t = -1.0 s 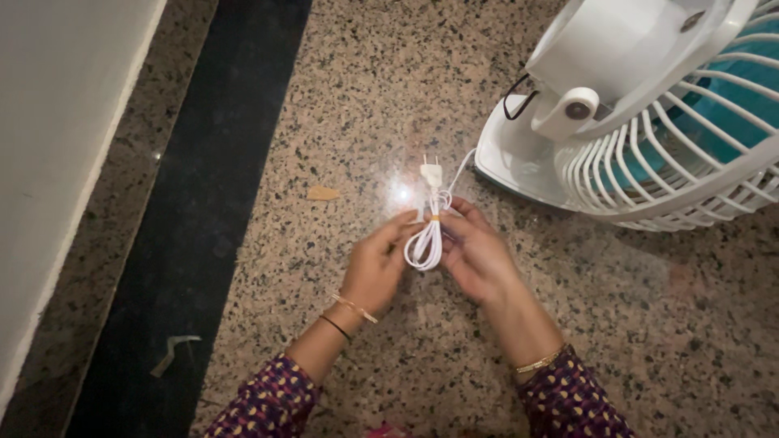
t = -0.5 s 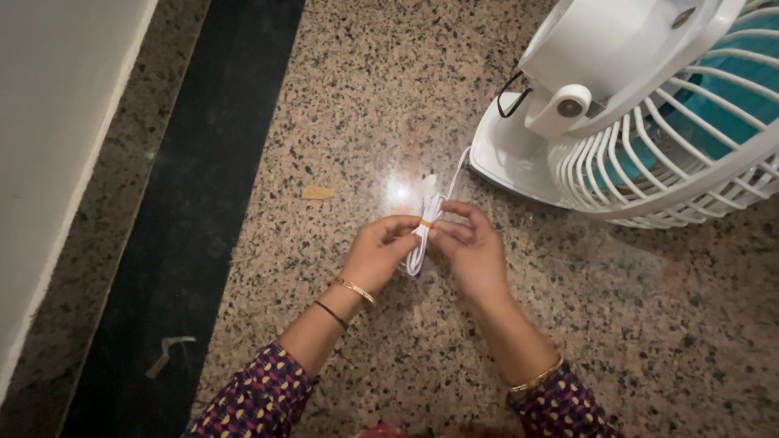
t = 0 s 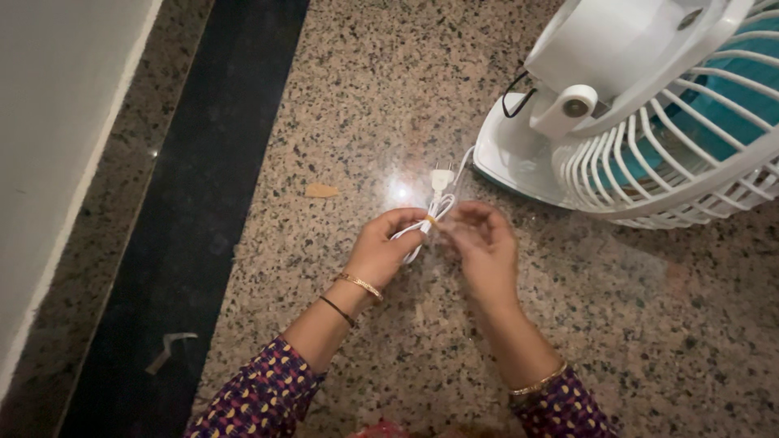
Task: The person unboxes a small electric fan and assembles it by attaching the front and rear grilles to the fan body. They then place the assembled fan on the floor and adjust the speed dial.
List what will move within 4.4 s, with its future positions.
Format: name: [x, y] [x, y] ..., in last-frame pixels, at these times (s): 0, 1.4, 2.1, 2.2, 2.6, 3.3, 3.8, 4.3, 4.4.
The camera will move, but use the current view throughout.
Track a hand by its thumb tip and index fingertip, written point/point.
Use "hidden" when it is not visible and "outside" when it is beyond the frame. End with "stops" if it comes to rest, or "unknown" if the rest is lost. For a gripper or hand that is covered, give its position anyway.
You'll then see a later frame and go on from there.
bundled white power cord with plug: [431, 220] [449, 233] [453, 221] [459, 223] [445, 229] [443, 229] [452, 220] [446, 226] [446, 225]
left hand: [422, 235]/[426, 219] [444, 246]/[436, 245] [418, 268]/[414, 253] [400, 256]/[409, 223] [407, 231]/[410, 208] [438, 235]/[433, 228] [445, 252]/[440, 231] [453, 300]/[447, 289] [433, 296]/[434, 281]
right hand: [451, 228]/[461, 209] [460, 229]/[435, 219] [473, 206]/[456, 212] [474, 206]/[457, 214] [460, 220]/[438, 217] [456, 220]/[438, 221] [456, 217]/[442, 216] [455, 218]/[444, 215] [460, 218]/[449, 214]

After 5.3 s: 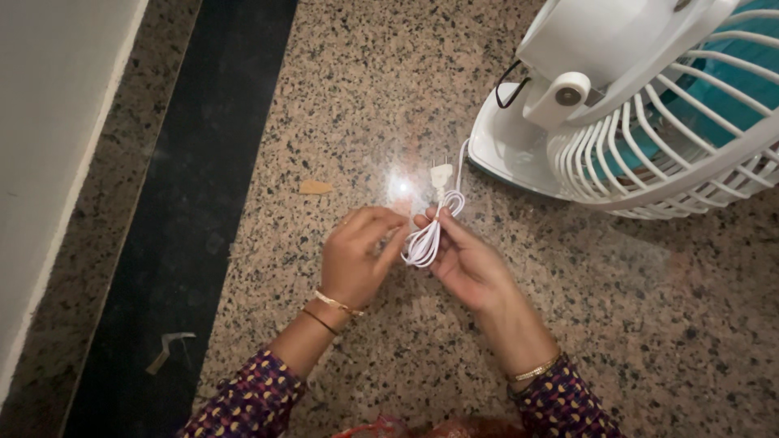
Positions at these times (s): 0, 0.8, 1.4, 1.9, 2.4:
left hand: [406, 232]/[403, 222] [429, 230]/[424, 220] [424, 230]/[417, 226] [428, 232]/[431, 222] [406, 250]/[403, 247]

